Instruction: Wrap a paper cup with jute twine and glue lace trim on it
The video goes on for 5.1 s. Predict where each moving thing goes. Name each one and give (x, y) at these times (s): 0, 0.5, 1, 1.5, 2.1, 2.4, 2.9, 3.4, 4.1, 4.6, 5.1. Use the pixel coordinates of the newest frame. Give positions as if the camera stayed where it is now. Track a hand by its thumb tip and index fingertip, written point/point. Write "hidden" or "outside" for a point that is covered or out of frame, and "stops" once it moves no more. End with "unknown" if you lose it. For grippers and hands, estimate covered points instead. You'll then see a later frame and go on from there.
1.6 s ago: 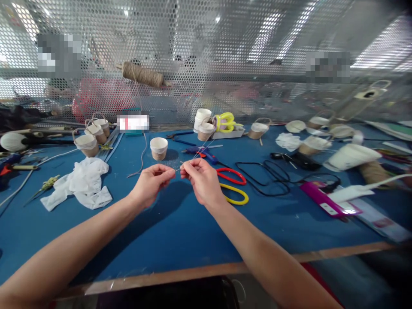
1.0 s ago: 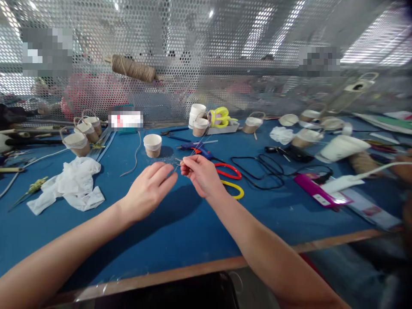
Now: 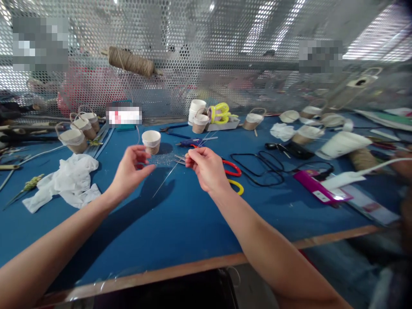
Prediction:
thin silver wires: (187, 154) (179, 161) (179, 160) (185, 156) (180, 159) (180, 159) (188, 154) (183, 159) (186, 155) (180, 157) (172, 156)
left hand: (155, 165)/(148, 150) (168, 175)/(174, 176) (173, 167)/(167, 171) (146, 181)/(165, 167) (170, 175)/(174, 180) (174, 167)/(167, 172) (158, 165)/(170, 160) (169, 169)/(172, 171) (163, 168)/(172, 172) (166, 175)/(168, 178) (157, 170)/(161, 175)
right hand: (187, 149)/(192, 153) (177, 156)/(183, 161) (179, 156)/(183, 160) (185, 151)/(189, 155) (179, 156)/(184, 160) (181, 155)/(185, 159) (188, 151)/(192, 154) (183, 154)/(186, 158) (186, 152)/(189, 156) (178, 153)/(184, 158) (169, 152)/(176, 155)

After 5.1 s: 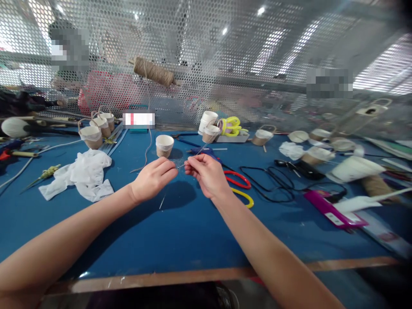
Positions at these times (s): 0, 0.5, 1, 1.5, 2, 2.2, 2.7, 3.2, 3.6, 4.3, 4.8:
thin silver wires: (189, 160) (193, 162) (198, 163) (195, 163) (200, 160) (200, 161) (198, 163) (201, 161) (197, 164) (201, 160) (199, 163)
left hand: (174, 172)/(175, 178) (183, 172)/(176, 174) (183, 177)/(187, 179) (180, 178)/(183, 180) (166, 169)/(173, 159) (172, 163)/(184, 166) (180, 172)/(183, 177) (168, 176)/(180, 158) (183, 178)/(181, 183) (179, 173)/(177, 167) (180, 176)/(182, 178)
right hand: (186, 156)/(192, 160) (191, 159)/(197, 162) (194, 159)/(201, 164) (194, 160)/(199, 164) (200, 156)/(204, 162) (199, 158)/(203, 162) (197, 159)/(200, 163) (200, 158)/(204, 162) (195, 161)/(199, 165) (202, 157)/(205, 161) (198, 159)/(202, 164)

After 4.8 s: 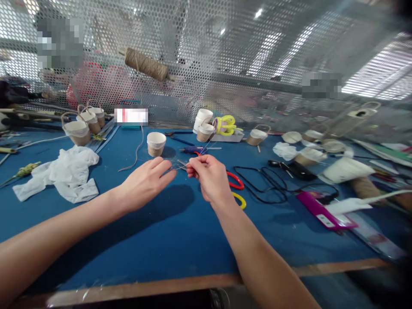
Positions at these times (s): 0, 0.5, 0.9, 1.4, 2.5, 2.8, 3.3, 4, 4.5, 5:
thin silver wires: (190, 161) (190, 161) (190, 161) (194, 159) (198, 157) (192, 159) (193, 158) (188, 165) (187, 165) (185, 162)
left hand: (168, 175)/(171, 178) (170, 179)/(171, 180) (169, 172)/(168, 176) (165, 166)/(170, 142) (160, 178)/(169, 154) (169, 177)/(168, 180) (170, 169)/(171, 174) (167, 170)/(169, 171) stops
right hand: (189, 158)/(193, 162) (189, 158)/(193, 162) (190, 157)/(194, 162) (193, 156)/(197, 160) (198, 153)/(202, 158) (191, 156)/(194, 161) (194, 153)/(199, 158) (177, 160)/(176, 170) (177, 159)/(177, 169) (179, 160)/(184, 164)

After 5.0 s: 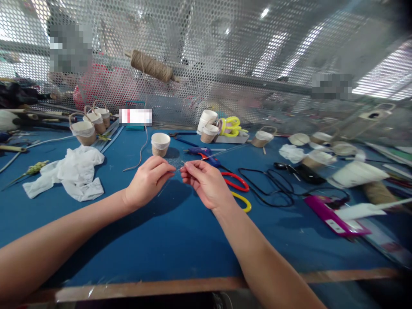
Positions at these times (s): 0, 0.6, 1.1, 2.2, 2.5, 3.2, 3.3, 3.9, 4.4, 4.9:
thin silver wires: (190, 163) (190, 161) (193, 160) (199, 158) (204, 157) (205, 154) (206, 155) (210, 163) (213, 163) (207, 162)
right hand: (183, 162)/(188, 166) (187, 159)/(191, 163) (189, 159)/(191, 160) (192, 158)/(195, 156) (194, 157)/(197, 156) (192, 158)/(195, 159) (192, 158)/(195, 159) (185, 159)/(189, 164) (191, 152)/(191, 166) (180, 164)/(183, 170)

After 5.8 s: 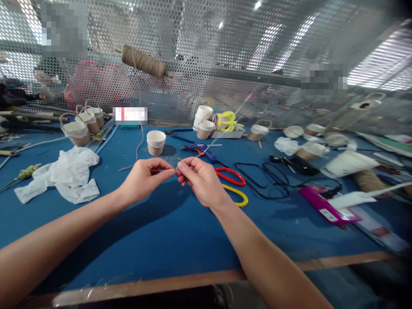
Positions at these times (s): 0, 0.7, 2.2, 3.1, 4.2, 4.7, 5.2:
left hand: (174, 172)/(172, 176) (171, 173)/(175, 169) (173, 173)/(164, 176) (174, 173)/(170, 167) (168, 169)/(175, 166) (172, 171)/(173, 173) (168, 167)/(174, 164)
right hand: (176, 162)/(179, 168) (183, 158)/(184, 163) (178, 161)/(180, 167) (183, 157)/(185, 164) stops

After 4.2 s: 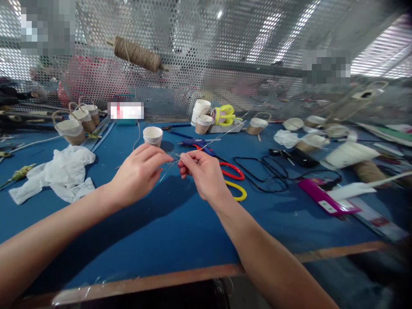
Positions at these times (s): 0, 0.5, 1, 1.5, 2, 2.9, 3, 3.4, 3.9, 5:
left hand: (164, 166)/(171, 162) (168, 167)/(169, 169) (164, 164)/(170, 160) (167, 173)/(166, 174) (170, 167)/(163, 171) (165, 167)/(166, 167) (166, 168)/(167, 169) (167, 165)/(163, 171) (165, 168)/(165, 168) (167, 171)/(165, 168)

